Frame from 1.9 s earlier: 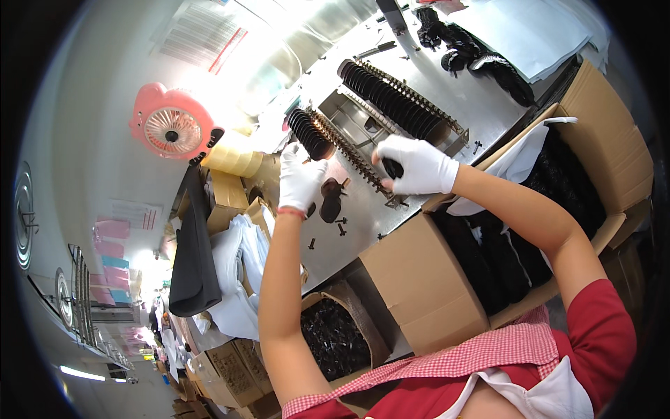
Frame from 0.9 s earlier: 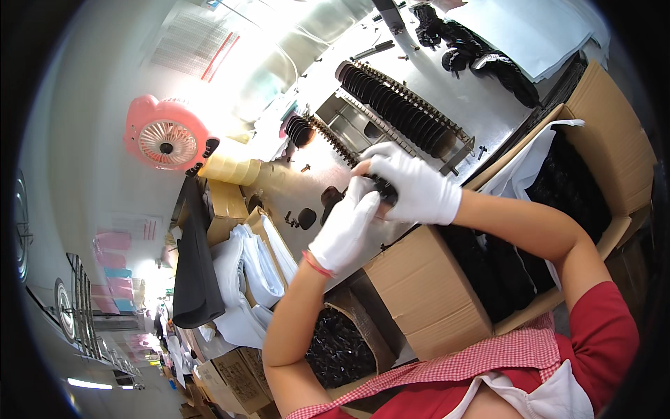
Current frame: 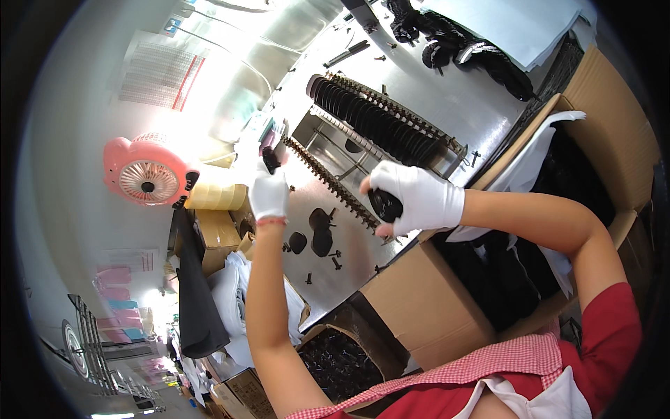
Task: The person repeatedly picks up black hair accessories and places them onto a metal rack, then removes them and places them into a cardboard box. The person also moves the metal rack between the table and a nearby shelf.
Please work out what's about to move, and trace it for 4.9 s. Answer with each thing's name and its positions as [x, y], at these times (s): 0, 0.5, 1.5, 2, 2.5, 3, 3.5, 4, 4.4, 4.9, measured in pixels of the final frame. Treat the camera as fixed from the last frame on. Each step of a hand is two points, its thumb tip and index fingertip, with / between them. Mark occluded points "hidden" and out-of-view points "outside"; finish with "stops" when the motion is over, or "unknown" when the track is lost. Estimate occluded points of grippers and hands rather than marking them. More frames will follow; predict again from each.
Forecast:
stack of black oval pieces: [385, 204] [441, 321] hidden hidden hidden hidden hidden hidden hidden hidden
stack of black oval pieces: [375, 120] [375, 120] [375, 120] [375, 120] [375, 120] [390, 167] [410, 182] [405, 172] [397, 157] [393, 158]
left hand: [286, 164]/[276, 160] [444, 312]/[440, 269] [523, 216]/[503, 185] [475, 185]/[444, 159] [425, 149]/[397, 146] [397, 178]/[377, 171] [383, 137]/[339, 119] [359, 136]/[347, 130] [366, 142]/[359, 141] [358, 115]/[348, 117]
right hand: [382, 231]/[366, 191] [449, 339]/[416, 301] [560, 198]/[557, 154] [532, 199]/[527, 184] [430, 241]/[406, 213] [405, 223]/[400, 148] [411, 199]/[394, 181] [407, 193]/[392, 161] [391, 179]/[383, 148] [389, 176]/[388, 149]

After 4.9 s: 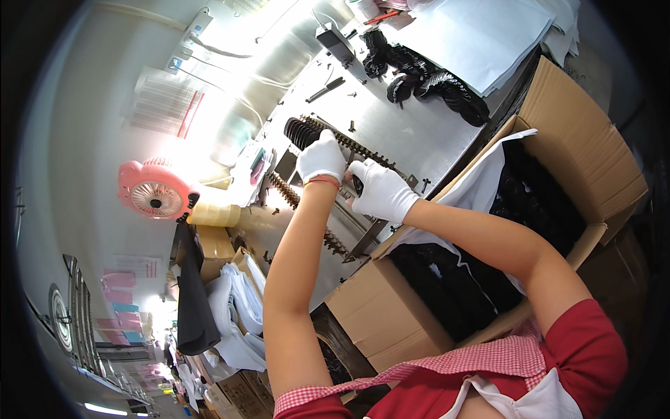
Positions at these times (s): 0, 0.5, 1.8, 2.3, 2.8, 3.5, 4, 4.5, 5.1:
metal slotted rack: [341, 201] [341, 201] [341, 201] [341, 201] [341, 201] [341, 201] [336, 189] [277, 262] [267, 359]
stack of black oval pieces: [357, 184] [352, 188] [344, 197] [343, 188] [418, 284] hidden hidden hidden hidden
left hand: [332, 146]/[324, 148] [319, 172]/[317, 172] [295, 141]/[277, 129] [291, 151]/[287, 151] [432, 284]/[426, 251] [475, 218]/[460, 216] [477, 219]/[460, 209] [303, 276]/[226, 282] [276, 368]/[241, 355]
right hand: [352, 200]/[352, 177] [346, 204]/[340, 182] [341, 211]/[333, 180] [336, 202]/[334, 168] [426, 307]/[401, 257] [509, 237]/[494, 213] [377, 229]/[367, 214] [295, 239]/[300, 242] [322, 286]/[338, 288]

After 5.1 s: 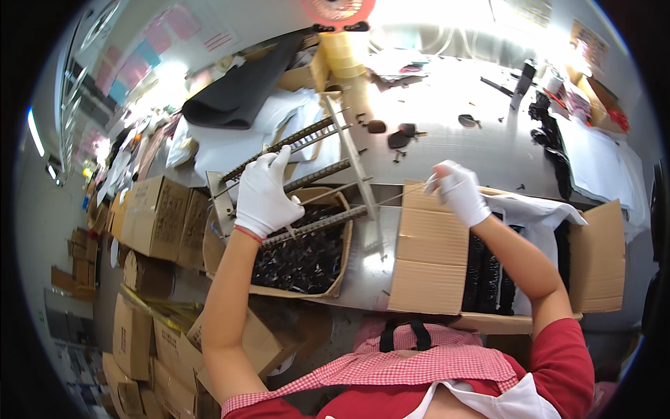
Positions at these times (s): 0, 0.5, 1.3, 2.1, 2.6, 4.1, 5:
metal slotted rack: [298, 178] [285, 229] [348, 221] [546, 270] outside hidden hidden
metal slotted rack: hidden hidden hidden hidden hidden outside [537, 117]
thin metal rod: [396, 197] [383, 244] [651, 247] hidden hidden hidden hidden
left hand: [293, 196]/[286, 147] [277, 238]/[280, 197] [328, 245]/[333, 180] [531, 295]/[588, 282] [508, 357]/[541, 372] [509, 337]/[529, 329] [546, 47]/[555, 57]
right hand: [438, 165]/[437, 181] [339, 160]/[340, 173] unknown

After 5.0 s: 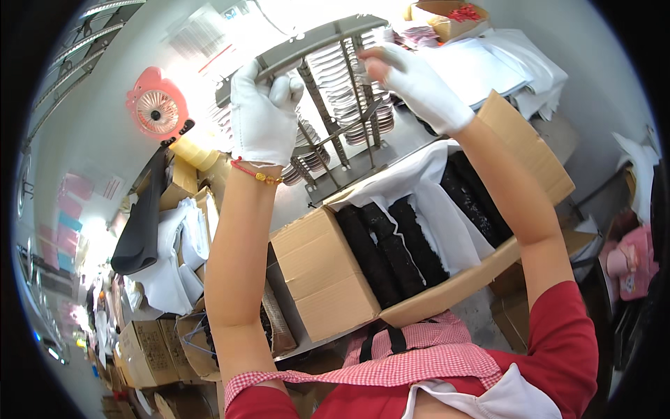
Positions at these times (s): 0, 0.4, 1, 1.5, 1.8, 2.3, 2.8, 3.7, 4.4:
metal slotted rack: [319, 110] [307, 119] [319, 98] [316, 122] [321, 142] [317, 147] stops
stack of black oval pieces: hidden hidden [353, 53] [345, 76] [346, 93] [349, 104] [349, 104] [349, 160] [365, 128]
stack of black oval pieces: hidden hidden [325, 71] [323, 96] [331, 113] [325, 123] stops
left hand: [250, 62]/[271, 56] [253, 81]/[264, 81] [313, 134]/[308, 132] [272, 194]/[270, 186] [225, 299]/[229, 293] [342, 246]/[340, 241] [415, 197]/[408, 200] [339, 159]/[343, 151] [360, 183]/[360, 171]
right hand: [366, 64]/[359, 67] [330, 32]/[317, 47] [374, 93]/[365, 90] [381, 127]/[372, 124] [376, 156]/[380, 155] [382, 134]/[382, 110] [368, 140]/[363, 119] [356, 154]/[342, 137] [359, 141]/[346, 120]

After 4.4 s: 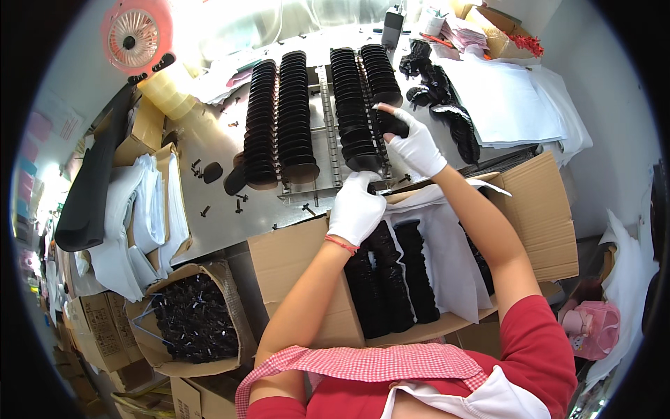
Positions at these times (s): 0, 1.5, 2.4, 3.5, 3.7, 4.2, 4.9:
stack of black oval pieces: [392, 124] [367, 185] [382, 193] [381, 198] [380, 198] [416, 200] hidden
white liner sheet: [450, 251] [450, 251] [450, 251] [450, 251] [450, 251] [450, 251] [418, 232]
left hand: [374, 194]/[376, 177] [379, 182]/[375, 168] [384, 195]/[379, 179] [390, 198]/[378, 183] [393, 197]/[381, 180] [412, 187]/[407, 161] [402, 245]/[407, 238]
right hand: [384, 139]/[376, 108] [392, 94]/[380, 75] [369, 81]/[360, 63] [351, 68]/[349, 56] [369, 58]/[363, 49] [413, 215]/[411, 170] [457, 218]/[455, 199]

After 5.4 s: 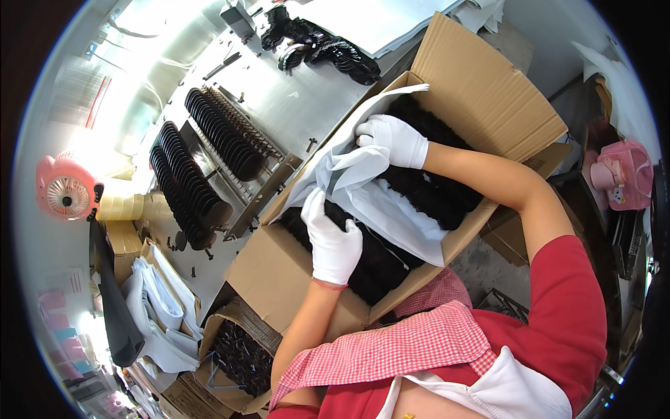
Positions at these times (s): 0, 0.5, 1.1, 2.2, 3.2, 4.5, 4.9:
stack of black oval pieces: [224, 134] [224, 134] [224, 134] [249, 179] [242, 167] [245, 164] [244, 190]
white liner sheet: [361, 189] [404, 185] [401, 164] stops
left hand: [351, 220]/[326, 194] [378, 165]/[373, 132] [263, 158]/[230, 140] [245, 194]/[236, 188] [229, 161]/[224, 159] [229, 157]/[230, 161] [209, 107]/[203, 88]
right hand: [367, 149]/[359, 142] [384, 120]/[380, 117] [327, 229]/[310, 206] [243, 213]/[229, 159] [236, 190]/[228, 144] [235, 183]/[231, 146] [250, 201]/[237, 190]

